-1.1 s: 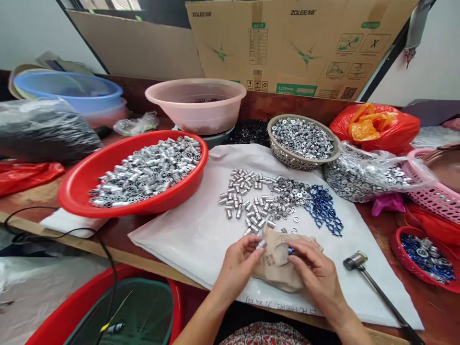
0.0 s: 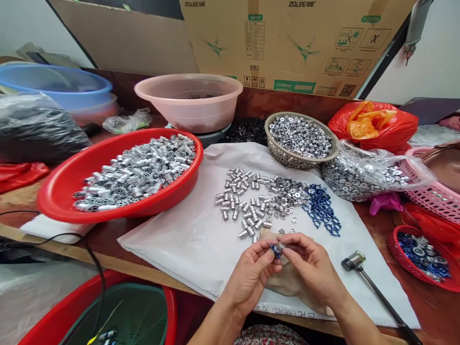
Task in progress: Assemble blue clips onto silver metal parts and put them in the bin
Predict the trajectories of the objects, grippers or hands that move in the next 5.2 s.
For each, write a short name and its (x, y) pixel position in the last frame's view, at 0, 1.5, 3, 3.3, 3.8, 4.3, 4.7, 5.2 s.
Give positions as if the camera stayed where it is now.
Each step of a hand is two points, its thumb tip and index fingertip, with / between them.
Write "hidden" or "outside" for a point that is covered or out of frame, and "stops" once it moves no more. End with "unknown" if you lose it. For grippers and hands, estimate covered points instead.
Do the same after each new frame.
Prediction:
small mallet with black handle: (375, 290) (375, 290) (375, 290) (375, 290) (375, 286) (307, 267) (320, 263) (369, 288)
silver metal part with blue clip: (276, 250) (274, 246) (285, 264) (286, 263) (283, 248) (278, 254) (281, 252) (245, 268)
left hand: (279, 253)/(278, 244) (277, 246)/(277, 238) (288, 269)/(283, 259) (290, 268)/(286, 257) (281, 255)/(289, 248) (280, 259)/(280, 228) (281, 259)/(280, 228) (240, 272)/(245, 253)
right hand: (286, 247)/(280, 239) (291, 229)/(286, 223) (294, 270)/(287, 258) (295, 271)/(288, 256) (369, 289)/(371, 281) (325, 294)/(312, 261) (328, 283)/(318, 260) (335, 235)/(337, 236)

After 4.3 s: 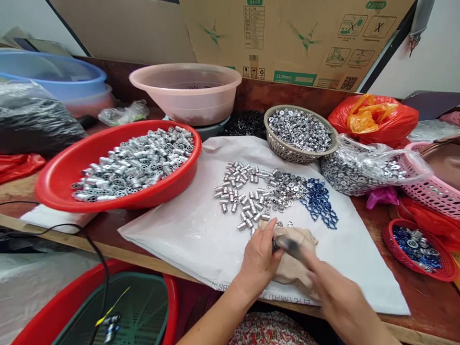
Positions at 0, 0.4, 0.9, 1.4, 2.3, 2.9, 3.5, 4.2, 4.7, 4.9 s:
small mallet with black handle: (302, 256) (314, 253) (360, 276) stops
silver metal part with blue clip: (275, 245) (277, 244) (242, 258) hidden hidden hidden hidden hidden hidden hidden
silver metal part with blue clip: hidden hidden hidden hidden (282, 251) (272, 261) (260, 231) (274, 243) (265, 234) (261, 233)
left hand: (276, 250)/(277, 220) (277, 250)/(277, 221) (237, 262)/(242, 244) (237, 233)/(243, 228) (285, 246)/(288, 253) (274, 254)/(276, 270) (263, 232)/(261, 226) (277, 245)/(274, 237) (265, 227)/(266, 217) (264, 224)/(263, 219)
right hand: (319, 282)/(307, 251) (322, 273)/(313, 251) (330, 229)/(332, 230) (317, 228)/(317, 226) (288, 261)/(281, 248) (278, 262)/(268, 250) (273, 220)/(266, 215) (283, 241)/(275, 235) (281, 217)/(276, 216) (284, 209)/(281, 205)

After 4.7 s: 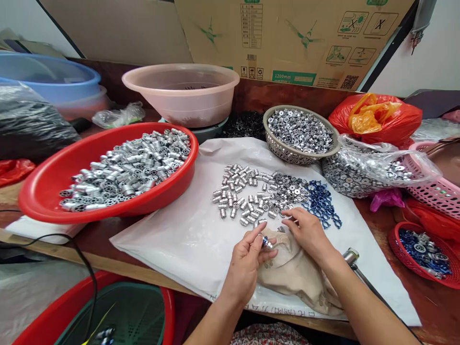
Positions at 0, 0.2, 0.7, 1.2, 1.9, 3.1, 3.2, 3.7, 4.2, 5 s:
small mallet with black handle: (369, 284) (369, 284) (369, 284) (369, 284) (369, 284) (360, 279) (366, 281) (319, 277) (313, 272) (358, 280)
silver metal part with blue clip: (267, 242) (262, 241) (276, 241) (282, 246) (282, 250) (274, 253) (277, 254) (281, 252) (281, 253) hidden
left hand: (266, 235)/(267, 223) (266, 232)/(264, 225) (278, 238)/(275, 232) (281, 247)/(279, 239) (283, 251)/(279, 243) (280, 260)/(288, 250) (278, 260)/(288, 249) (277, 263)/(283, 235) (277, 264)/(275, 228) (173, 299)/(177, 293)
right hand: (282, 223)/(278, 221) (285, 213)/(282, 209) (293, 226)/(281, 223) (290, 246)/(281, 234) (289, 252)/(279, 242) (342, 278)/(344, 256) (358, 287)/(363, 276) (322, 290)/(309, 262) (315, 293)/(306, 259) (335, 223)/(337, 227)

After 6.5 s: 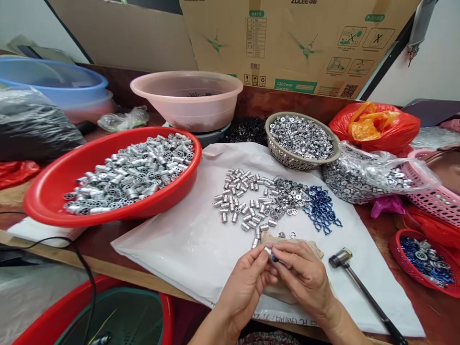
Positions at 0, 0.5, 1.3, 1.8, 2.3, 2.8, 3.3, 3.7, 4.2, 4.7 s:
silver metal part with blue clip: (270, 253) (273, 264) (275, 239) (279, 243) (284, 244) (291, 256) (287, 263) (268, 252) (277, 248) (285, 261)
left hand: (274, 251)/(279, 249) (276, 255)/(288, 265) (276, 241)/(277, 232) (278, 245)/(277, 235) (284, 245)/(282, 238) (289, 257)/(288, 247) (289, 260)/(288, 254) (265, 240)/(261, 228) (277, 248)/(276, 240) (283, 258)/(279, 248)
right hand: (280, 263)/(270, 252) (281, 271)/(270, 261) (292, 220)/(286, 219) (294, 218)/(288, 212) (294, 250)/(283, 240) (297, 259)/(290, 251) (293, 266)/(285, 258) (284, 222)/(277, 220) (288, 246)/(282, 238) (289, 261)/(286, 251)

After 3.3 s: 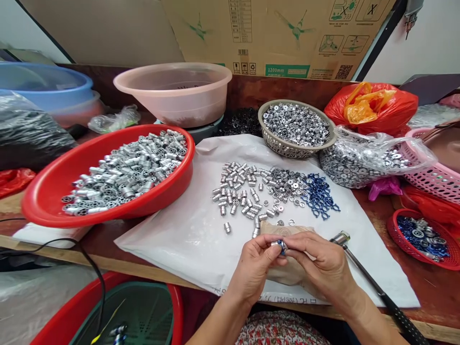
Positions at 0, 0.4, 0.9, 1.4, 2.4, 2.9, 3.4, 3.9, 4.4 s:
small mallet with black handle: (367, 276) (367, 276) (367, 276) (367, 276) (329, 263) (337, 275) (371, 270) (371, 276) (371, 276)
silver metal part with blue clip: (280, 246) (262, 239) (270, 234) (278, 244) (278, 249) (275, 246) (275, 246) (207, 271) (132, 299)
left hand: (284, 245)/(284, 239) (261, 227)/(258, 217) (273, 234)/(272, 227) (279, 243)/(275, 234) (279, 251)/(283, 227) (281, 249)/(272, 217) (282, 247)/(278, 221) (178, 298)/(179, 290) (262, 235)/(264, 230)
right hand: (289, 250)/(280, 243) (281, 211)/(274, 209) (283, 232)/(278, 225) (285, 246)/(282, 236) (334, 273)/(326, 263) (319, 280)/(309, 248) (368, 269)/(367, 257) (321, 216)/(324, 220) (295, 243)/(289, 232)

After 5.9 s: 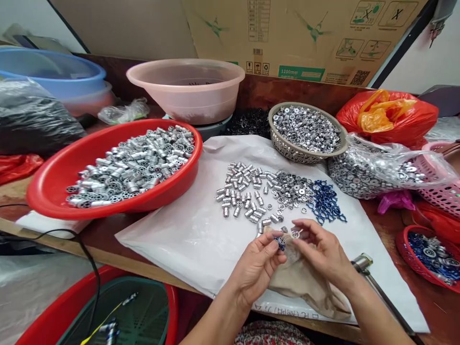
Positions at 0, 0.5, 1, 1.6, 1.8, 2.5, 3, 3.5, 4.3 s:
small mallet with black handle: (383, 297) (383, 297) (383, 297) (383, 297) (383, 297) (383, 297) (383, 297) (380, 293) (365, 303)
silver metal part with blue clip: (280, 243) (284, 252) (282, 259) (278, 245) (278, 240) (286, 250) (286, 258) (275, 252) (284, 251)
left hand: (283, 244)/(282, 235) (286, 252)/(283, 242) (288, 264)/(286, 251) (279, 239)/(277, 224) (280, 240)/(281, 232) (288, 253)/(285, 245) (292, 261)/(287, 251) (280, 257)/(289, 251) (283, 257)/(284, 234)
right hand: (294, 236)/(290, 226) (295, 256)/(285, 243) (291, 257)/(286, 252) (302, 214)/(299, 210) (296, 229)/(288, 225) (293, 252)/(290, 240) (295, 263)/(289, 251) (360, 288)/(363, 272) (325, 301)/(317, 265)

